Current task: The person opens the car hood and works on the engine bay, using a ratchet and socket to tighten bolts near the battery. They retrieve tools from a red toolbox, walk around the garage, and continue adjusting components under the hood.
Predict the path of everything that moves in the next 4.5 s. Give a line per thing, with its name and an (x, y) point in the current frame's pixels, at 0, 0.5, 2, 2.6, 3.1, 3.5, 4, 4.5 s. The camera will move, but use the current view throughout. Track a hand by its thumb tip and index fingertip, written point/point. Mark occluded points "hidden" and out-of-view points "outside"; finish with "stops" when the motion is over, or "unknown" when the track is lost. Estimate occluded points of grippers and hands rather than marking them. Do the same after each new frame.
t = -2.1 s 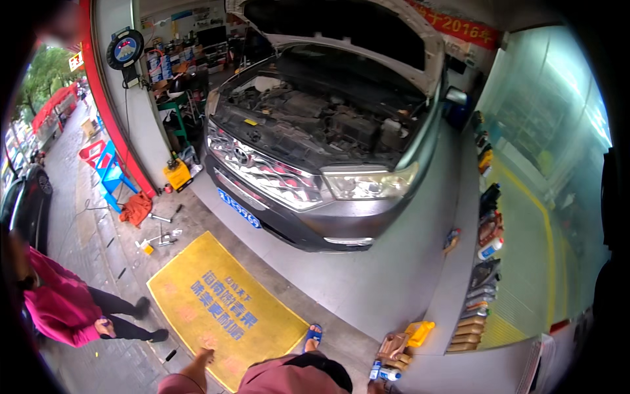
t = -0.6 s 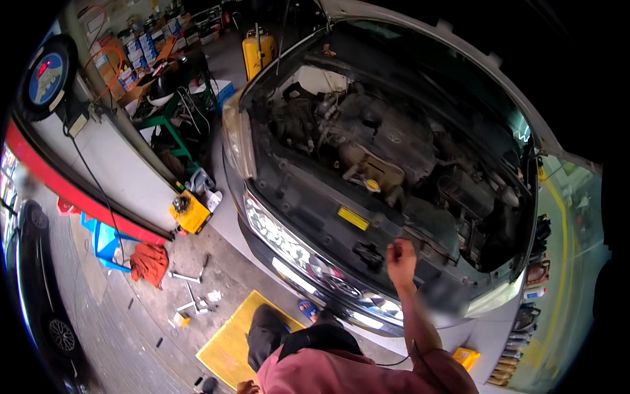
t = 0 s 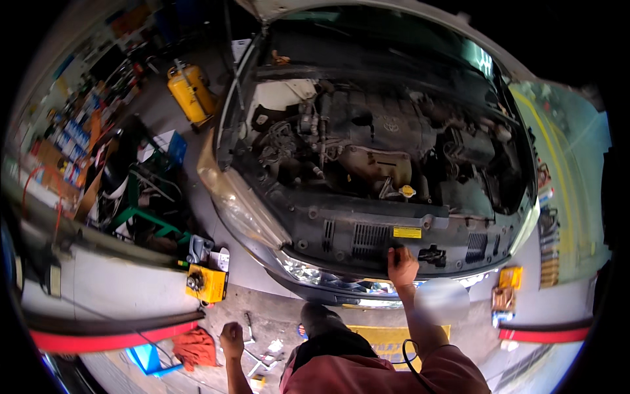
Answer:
left hand: (239, 328)/(236, 325) (239, 170)/(237, 168) (283, 167)/(278, 161) (340, 222)/(339, 200) (331, 213)/(332, 197) (414, 206)/(412, 199) (495, 207)/(487, 205) (488, 204)/(486, 212)
right hand: (393, 249)/(398, 255) (398, 255)/(397, 262) (395, 256)/(391, 265) (387, 257)/(389, 259) (410, 357)/(413, 354) (396, 390)/(393, 391) (480, 354)/(476, 356) (542, 214)/(541, 217)

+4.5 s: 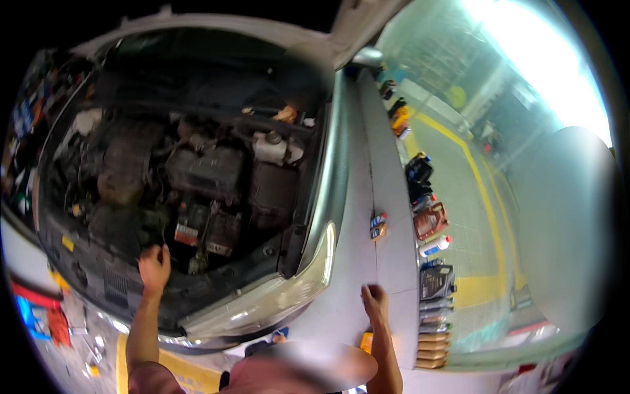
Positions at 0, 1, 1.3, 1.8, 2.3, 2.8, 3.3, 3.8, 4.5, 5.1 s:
left hand: (164, 247)/(161, 257) (166, 244)/(165, 255) (165, 246)/(164, 255) (161, 250)/(160, 264) (160, 251)/(159, 263) (163, 250)/(165, 262) (156, 236)/(160, 239) outside outside outside
right hand: (364, 287)/(364, 290) (262, 140)/(275, 135) (263, 140)/(273, 134) (268, 142)/(275, 133) (283, 187)/(260, 181) (288, 197)/(259, 194) (286, 234)/(285, 226) (281, 195)/(288, 194) (118, 252)/(119, 237) (117, 283)/(117, 268)

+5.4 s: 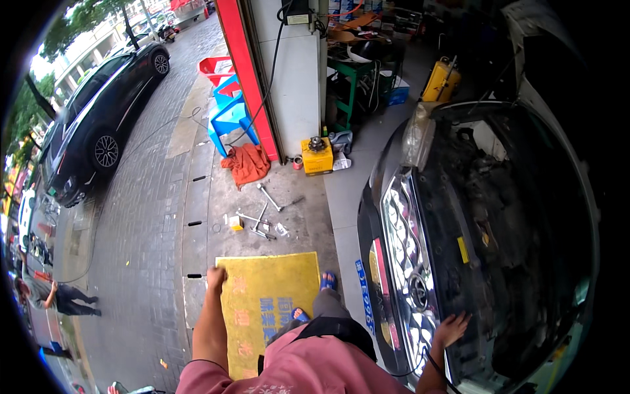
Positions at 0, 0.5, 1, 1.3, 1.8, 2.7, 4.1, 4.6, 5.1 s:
left hand: (225, 264)/(227, 265) (270, 255)/(269, 259) (300, 155)/(297, 158) (368, 97)/(368, 97) (398, 79)/(396, 81) (421, 52)/(419, 54) (392, 36)/(392, 36) (395, 39)/(395, 40) (418, 26)/(419, 26)
right hand: (456, 317)/(466, 313) (476, 257)/(484, 257) (430, 126)/(435, 122) (434, 115)/(438, 115) (442, 81)/(444, 83) (441, 99)/(441, 100) (423, 55)/(424, 57) (437, 55)/(437, 57) (433, 44)/(434, 47)

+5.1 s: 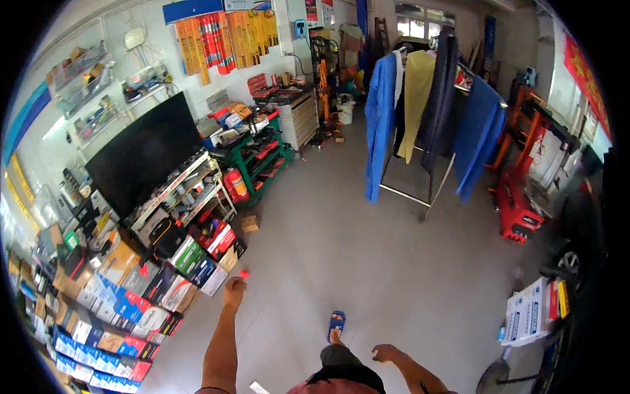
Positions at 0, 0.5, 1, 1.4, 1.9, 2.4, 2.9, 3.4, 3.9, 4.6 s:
left hand: (240, 283)/(244, 284) (255, 288)/(256, 291) (265, 113)/(265, 116) (281, 130)/(280, 133) (269, 99)/(269, 101) (271, 104)/(271, 104) (255, 88)/(254, 89) (257, 84)/(255, 85) (261, 84)/(258, 85) (249, 93)/(248, 92)
right hand: (371, 359)/(372, 353) (325, 225)/(327, 226) (358, 204)/(360, 205) (321, 120)/(322, 122) (290, 86)/(291, 87) (256, 90)/(255, 90) (259, 87)/(256, 86) (262, 84)/(260, 84) (264, 86)/(265, 85) (261, 88)/(258, 88)

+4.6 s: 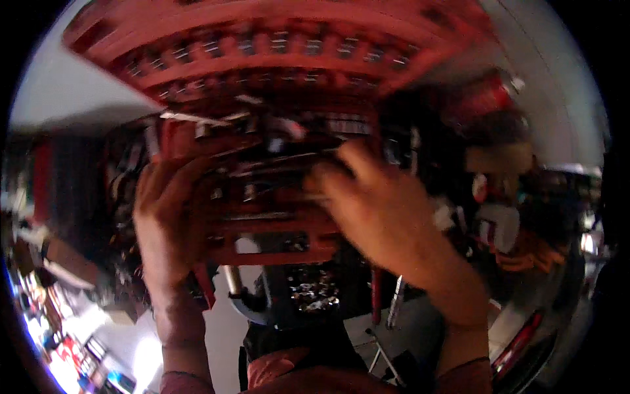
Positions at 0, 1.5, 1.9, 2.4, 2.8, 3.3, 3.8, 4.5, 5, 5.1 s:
black-handled ratchet wrench: hidden (435, 214) (387, 297) (432, 284) (421, 291) (368, 300) (340, 325) (356, 321) (367, 318) (386, 310)
left hand: (195, 184)/(196, 162) (334, 296)/(341, 286) (364, 316)/(369, 279) (284, 263)/(294, 230) (344, 322)/(351, 295) (317, 357)/(321, 318) (332, 331)/(337, 315) (331, 318)/(336, 308) (351, 314)/(353, 287) (343, 276)/(344, 242)
right hand: (327, 202)/(322, 175) (423, 227)/(426, 215) (372, 313)/(376, 291) (456, 284)/(418, 299) (447, 303)/(403, 319) (378, 306)/(361, 314) (345, 322)/(329, 317) (344, 322)/(337, 305) (355, 325)/(348, 309) (375, 317)/(370, 298)

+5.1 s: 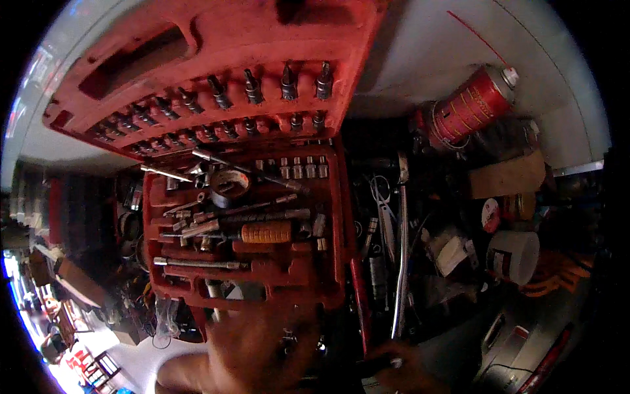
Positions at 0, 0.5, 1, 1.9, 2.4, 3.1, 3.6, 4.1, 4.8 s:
long chrome socket: (200, 229) (200, 229) (200, 229) (200, 229) (200, 229) (193, 234) (193, 201) stops
black-handled ratchet wrench: (386, 364) (406, 364) (411, 352) (293, 215) (500, 182) (505, 212) (506, 206) (491, 222) (421, 235)
orange-handled screwdriver: (265, 232) (265, 232) (265, 232) (271, 231) (397, 227) (423, 240) (413, 240) (384, 241) (307, 268)
small chrome socket: (206, 243) (206, 243) (206, 243) (206, 243) (206, 243) (206, 243) (206, 243) (201, 307) (205, 371)
left hand: (315, 336)/(310, 301) (332, 126)/(318, 117) (329, 125)/(322, 116) (146, 265)/(149, 253) (163, 264)/(158, 250) (185, 240)/(187, 217) (169, 222)/(162, 208) (220, 251)/(216, 228) (199, 380)/(209, 370)
right hand: (371, 371)/(369, 351) (443, 343)/(424, 343) (445, 331)/(420, 329) (305, 243)/(300, 206) (437, 246)/(477, 190) (460, 254)/(490, 212) (453, 255)/(488, 211) (432, 255)/(482, 209) (360, 273)/(395, 233)

